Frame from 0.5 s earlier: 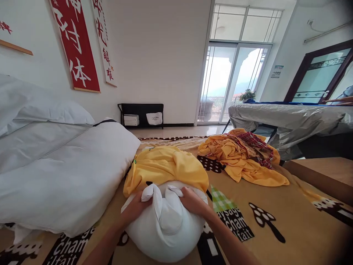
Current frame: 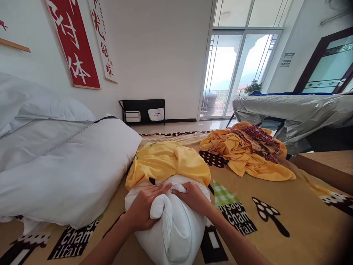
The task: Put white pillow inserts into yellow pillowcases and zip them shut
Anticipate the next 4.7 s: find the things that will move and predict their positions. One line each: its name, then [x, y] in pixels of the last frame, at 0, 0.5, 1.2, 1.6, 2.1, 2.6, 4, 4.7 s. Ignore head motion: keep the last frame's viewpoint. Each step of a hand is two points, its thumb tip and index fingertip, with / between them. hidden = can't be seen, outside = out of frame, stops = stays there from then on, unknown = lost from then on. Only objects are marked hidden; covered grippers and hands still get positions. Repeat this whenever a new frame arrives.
white pillow insert: [168, 221] [172, 220] [171, 225] [171, 227] [166, 220] [164, 217] [166, 208] [170, 195]
yellow pillowcase: [167, 162] [167, 162] [167, 162] [167, 162] [167, 162] [167, 162] [171, 157] [174, 153]
left hand: [162, 212]/[171, 185] [166, 203]/[167, 184] [181, 191]/[179, 203] [185, 193]/[177, 202] [176, 188]/[170, 195] [170, 185]/[169, 191] [156, 164]/[159, 162] [158, 162]/[157, 161]
right hand: [172, 190]/[182, 199] [181, 183]/[189, 198] [181, 187]/[183, 191] [190, 189]/[189, 186] [155, 240]/[179, 208] [171, 215]/[169, 198] [175, 203]/[158, 185] [172, 175]/[167, 176]

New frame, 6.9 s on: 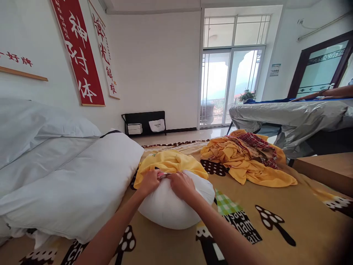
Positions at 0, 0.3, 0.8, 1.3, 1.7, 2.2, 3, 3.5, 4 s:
white pillow insert: [172, 202] [173, 207] [180, 200] [179, 196] [187, 188] [181, 197] [175, 208] [183, 207] [175, 208]
yellow pillowcase: [171, 163] [168, 163] [166, 165] [162, 164] [163, 159] [168, 163] [171, 165] [173, 165] [168, 163]
left hand: [158, 179]/[160, 180] [160, 177]/[157, 186] [155, 178]/[153, 185] [146, 199]/[149, 185] [156, 179]/[157, 176] [153, 186]/[155, 183] [160, 183]/[159, 185] [164, 182]/[163, 181] [182, 171]/[182, 171]
right hand: [174, 181]/[168, 181] [169, 189]/[169, 177] [160, 223]/[156, 196] [164, 204]/[161, 181] [170, 194]/[166, 176] [160, 211]/[155, 197] [170, 192]/[172, 195] [204, 206]/[219, 190] [190, 187]/[190, 187]

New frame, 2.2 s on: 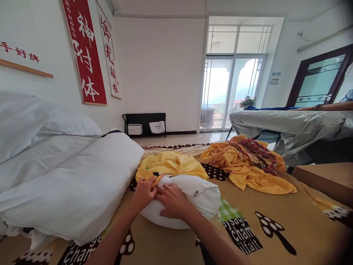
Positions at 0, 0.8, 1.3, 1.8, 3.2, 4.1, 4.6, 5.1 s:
white pillow insert: [182, 200] [176, 211] [185, 211] [176, 211] [173, 222] [144, 218] [157, 222] [154, 223]
yellow pillowcase: [171, 165] [175, 167] [177, 168] [172, 165] [176, 169] [157, 159] [170, 171] [179, 172]
left hand: [154, 188]/[157, 185] [161, 185]/[160, 187] [165, 184]/[164, 183] [184, 174]/[184, 173] [185, 191]/[186, 194] [145, 179]/[142, 187] [149, 193]/[153, 187] [113, 243]/[118, 223]
right hand: [161, 214]/[156, 199] [172, 195]/[173, 198] [205, 210]/[221, 195] [191, 191]/[192, 190] [195, 205]/[196, 194] [147, 192]/[146, 178] [180, 203]/[184, 190] [183, 203]/[189, 190]

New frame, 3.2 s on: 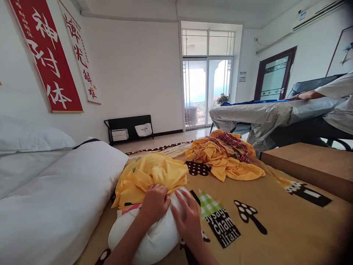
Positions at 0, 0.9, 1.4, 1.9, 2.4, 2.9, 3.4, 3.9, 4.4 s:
white pillow insert: [154, 232] [116, 237] [134, 237] [132, 238] [156, 234] [156, 226] [157, 232] [169, 231] [179, 232]
yellow pillowcase: [150, 175] [117, 170] [135, 181] [144, 181] [144, 181] [144, 181] [151, 180] [147, 184] [158, 189]
left hand: [165, 195]/[167, 198] [118, 192]/[115, 202] [123, 206]/[129, 199] outside/[91, 248] [150, 210]/[154, 203] [142, 203]/[148, 197] [145, 203]/[153, 200] [154, 196]/[154, 198] [159, 231]/[167, 213]
right hand: [176, 208]/[177, 196] [120, 206]/[120, 190] [160, 210]/[164, 194] [163, 209]/[169, 194] [167, 242]/[165, 215] [153, 229]/[150, 214] [164, 231]/[153, 211] [179, 211]/[163, 200] [194, 224]/[185, 214]

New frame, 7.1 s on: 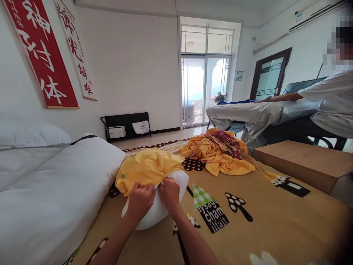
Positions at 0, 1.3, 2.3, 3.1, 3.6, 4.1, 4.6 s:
white pillow insert: [158, 202] [165, 208] [166, 122] [126, 137] [152, 224] [146, 212] [144, 203]
yellow pillowcase: [148, 166] [157, 171] [139, 215] [151, 215] [221, 220] [217, 208] [209, 207]
left hand: [153, 187]/[152, 192] [144, 194]/[147, 192] [122, 110]/[114, 111] [73, 141]/[67, 142] unknown
right hand: [164, 183]/[160, 187] [155, 202]/[160, 195] [138, 116]/[134, 86] [183, 150]/[177, 158] [177, 170]/[184, 170] outside [126, 233]/[112, 239]

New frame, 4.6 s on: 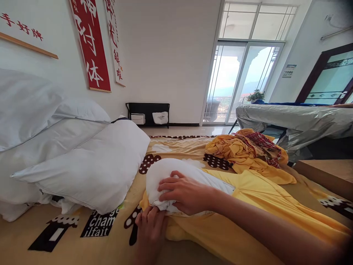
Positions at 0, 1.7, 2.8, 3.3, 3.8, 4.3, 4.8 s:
white pillow insert: [182, 184] [181, 179] [188, 214] [190, 223] [189, 220] [192, 229] [205, 232]
yellow pillowcase: [254, 202] [223, 220] [278, 230] [267, 215] [269, 207] [265, 203] [275, 205]
left hand: [163, 215]/[165, 211] [165, 195]/[155, 198] [175, 259]/outside [155, 247]/[145, 253] [159, 254]/[152, 258] [156, 246]/[138, 264] [153, 219]/[154, 223]

